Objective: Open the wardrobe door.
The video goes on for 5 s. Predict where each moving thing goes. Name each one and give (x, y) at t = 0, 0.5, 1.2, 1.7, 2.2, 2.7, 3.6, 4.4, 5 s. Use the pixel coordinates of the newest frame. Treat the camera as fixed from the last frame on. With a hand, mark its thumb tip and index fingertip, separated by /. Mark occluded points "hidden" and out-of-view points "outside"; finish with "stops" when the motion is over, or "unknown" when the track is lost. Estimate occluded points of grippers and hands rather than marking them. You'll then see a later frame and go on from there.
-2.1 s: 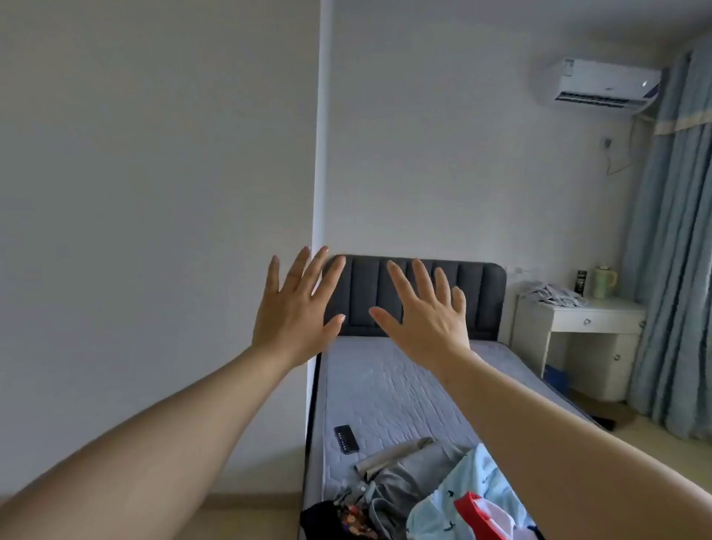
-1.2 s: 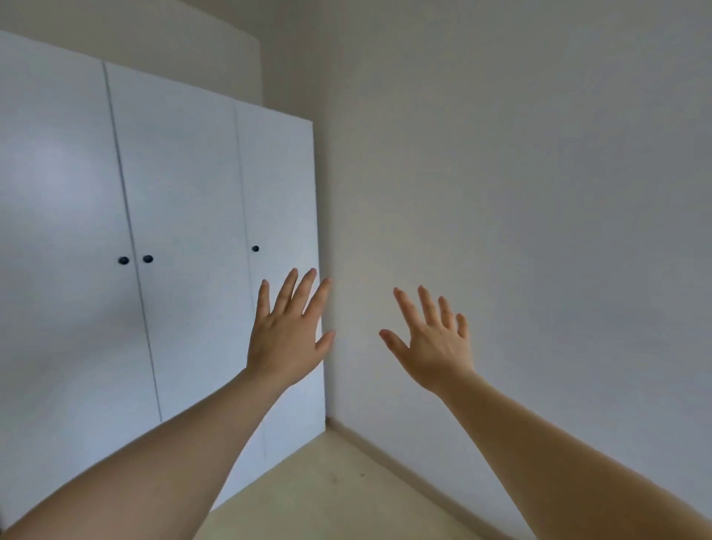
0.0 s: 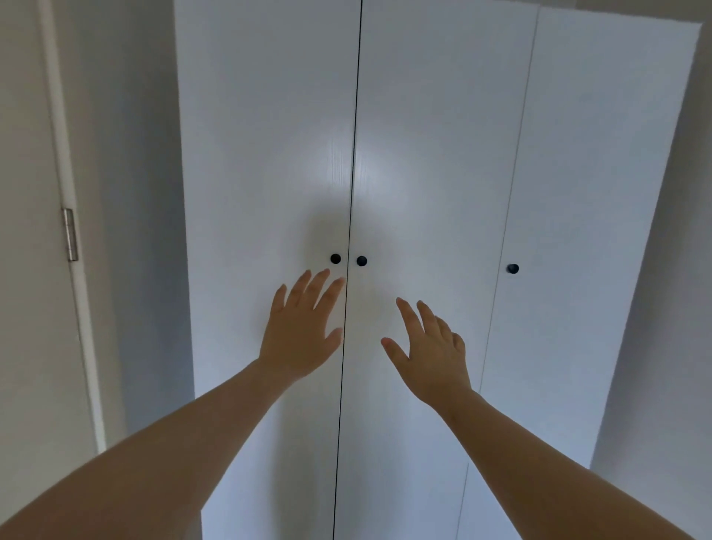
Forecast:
white wardrobe door with knob on its left edge: (425, 278) (425, 278) (418, 255) (427, 255) (504, 281) (550, 287) (481, 263) stops
white wardrobe door with knob on its right edge: (267, 273) (267, 273) (267, 273) (267, 273) (267, 273) (267, 273) (267, 273) (266, 236) (251, 254)
left hand: (341, 320)/(338, 268) (330, 270)/(328, 236) (322, 273)/(329, 238) (358, 252)/(367, 236) (448, 290)/(463, 276) (521, 321)/(536, 316) (361, 266)/(364, 268) (337, 259)/(334, 257) (273, 276)/(275, 278)
right hand: (384, 334)/(399, 294) (352, 277)/(364, 262) (359, 259)/(356, 260) (384, 270)/(383, 275) (537, 305)/(525, 304) (593, 348)/(599, 331) (396, 291)/(395, 287) (362, 291)/(363, 288) (323, 326)/(323, 319)

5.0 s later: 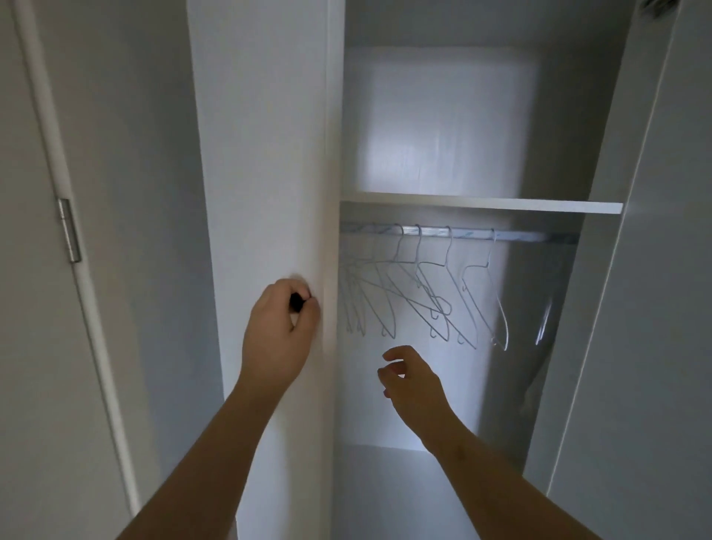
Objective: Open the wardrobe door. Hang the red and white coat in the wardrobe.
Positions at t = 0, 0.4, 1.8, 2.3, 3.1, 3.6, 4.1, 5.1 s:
white wardrobe door with knob on its right edge: (273, 267) (154, 286) outside stops
left hand: (308, 297)/(311, 300) (181, 325)/(142, 317) outside/(6, 505) unknown
right hand: (380, 365)/(379, 353) (272, 369)/(275, 356) outside unknown

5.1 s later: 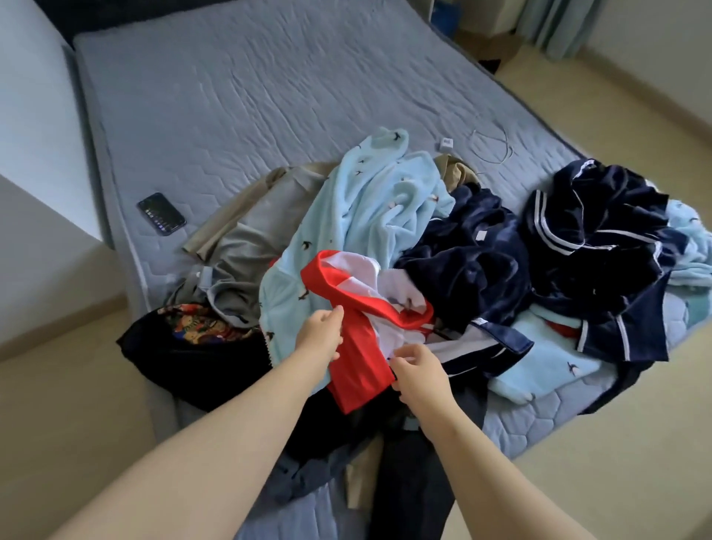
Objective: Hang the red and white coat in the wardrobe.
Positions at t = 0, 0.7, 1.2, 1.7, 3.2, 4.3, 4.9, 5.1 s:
red and white coat: (367, 321) (359, 318) (173, 338) hidden hidden hidden hidden hidden
left hand: (339, 305)/(344, 320) (303, 287)/(303, 288) (12, 248)/(47, 228) unknown
right hand: (395, 358)/(390, 356) (382, 338)/(375, 334) (153, 286)/(156, 239) unknown

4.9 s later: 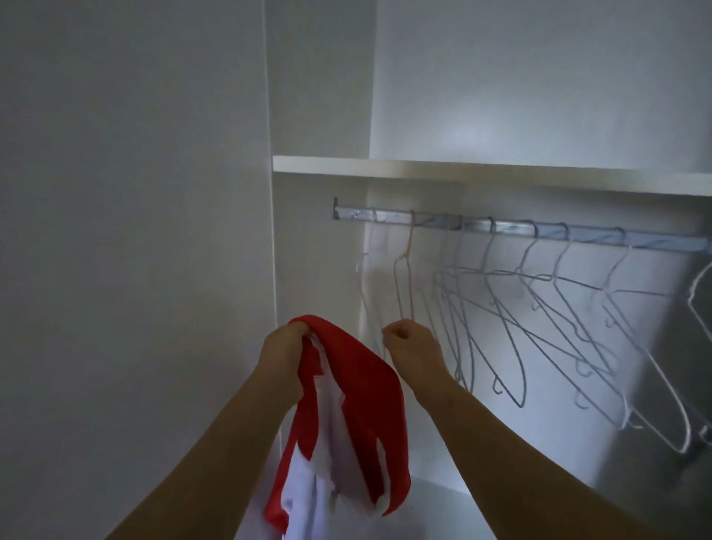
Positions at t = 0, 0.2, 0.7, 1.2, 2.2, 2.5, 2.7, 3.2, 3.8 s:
red and white coat: (336, 445) (346, 414) (335, 404) (327, 454) outside outside outside outside outside
white clothes hanger: (372, 295) (372, 295) (373, 286) (362, 319) outside outside outside outside outside
left hand: (312, 330)/(322, 331) (317, 328)/(329, 331) (309, 334)/(321, 333) (313, 349)/(320, 354) (398, 414)/(425, 415) (506, 514)/(532, 501) (500, 500)/(489, 416) (424, 428)/(426, 446) (504, 468)/(519, 465)
right hand: (387, 332)/(379, 329) (375, 320)/(379, 305) (370, 297)/(370, 305) (370, 334)/(363, 343) outside outside outside outside outside

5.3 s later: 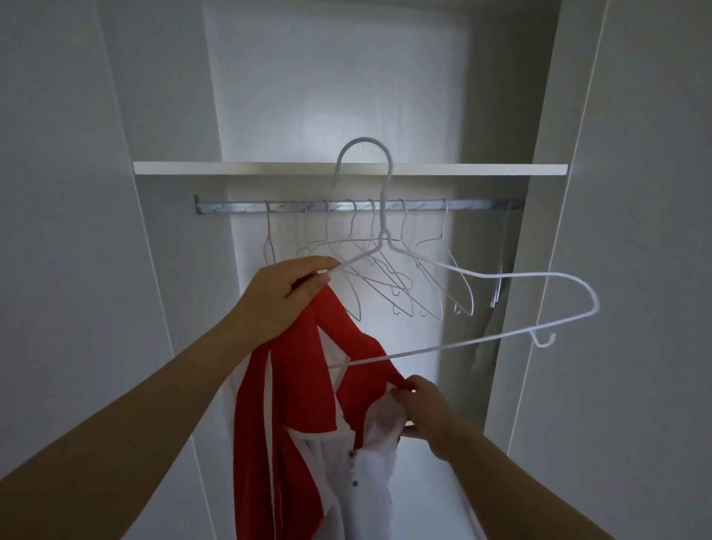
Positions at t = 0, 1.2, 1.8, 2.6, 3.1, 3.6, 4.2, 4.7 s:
red and white coat: (314, 423) (289, 454) (272, 430) (313, 442) (295, 441) (306, 447) (327, 453) (329, 435)
white clothes hanger: (406, 301) (376, 328) (339, 317) (318, 354) (305, 361) (299, 358) (330, 379) (317, 340)
left hand: (322, 270)/(336, 252) (310, 298)/(322, 303) (289, 252)/(302, 270) (270, 292)/(272, 295) (260, 308)/(260, 308) (249, 316)/(250, 315) (305, 344)/(305, 343) (293, 305)/(287, 306)
right hand: (393, 390)/(388, 393) (512, 275)/(478, 296) (384, 338)/(376, 343) (402, 380)/(396, 377) (426, 375)/(416, 367) (425, 347)/(412, 359) (444, 343)/(450, 337) (445, 341)/(443, 339)

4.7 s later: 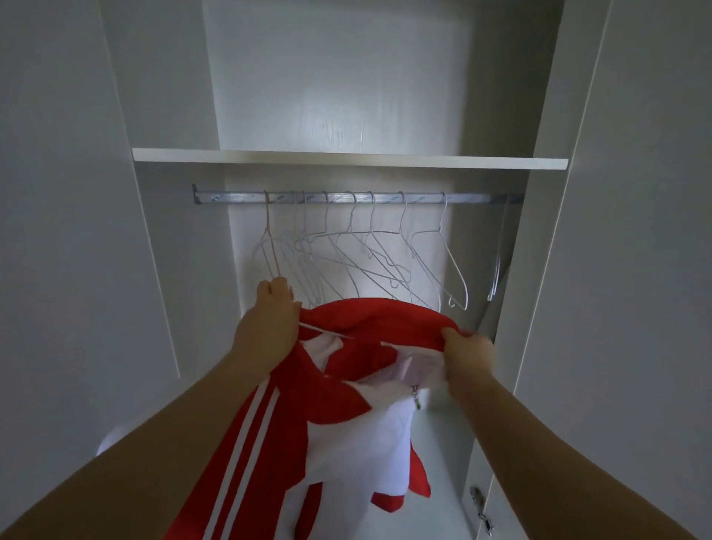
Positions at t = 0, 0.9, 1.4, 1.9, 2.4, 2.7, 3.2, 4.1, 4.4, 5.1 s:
red and white coat: (328, 423) (337, 432) (351, 434) (339, 422) (332, 438) (342, 446) (376, 430) (344, 360) (332, 355) (305, 341)
white clothes hanger: (317, 331) (319, 299) (344, 309) (339, 291) (346, 320) (341, 323) (394, 317) (361, 280) (343, 280) (317, 276)
left hand: (294, 295)/(288, 296) (335, 303)/(335, 290) (325, 285)/(326, 291) (319, 280)/(315, 282) (326, 308)/(323, 305) (320, 315)/(317, 311) (349, 319)/(352, 308) (236, 294)/(230, 297) (247, 321)/(251, 304) (236, 273)/(248, 272)
right hand: (444, 333)/(442, 331) (365, 318)/(392, 340) (387, 326)/(414, 354) (465, 335)/(455, 318) (383, 318)/(378, 327) (437, 339)/(433, 338) (399, 326)/(414, 337) (363, 282)/(376, 296) (344, 283)/(356, 297) (318, 283)/(320, 292)

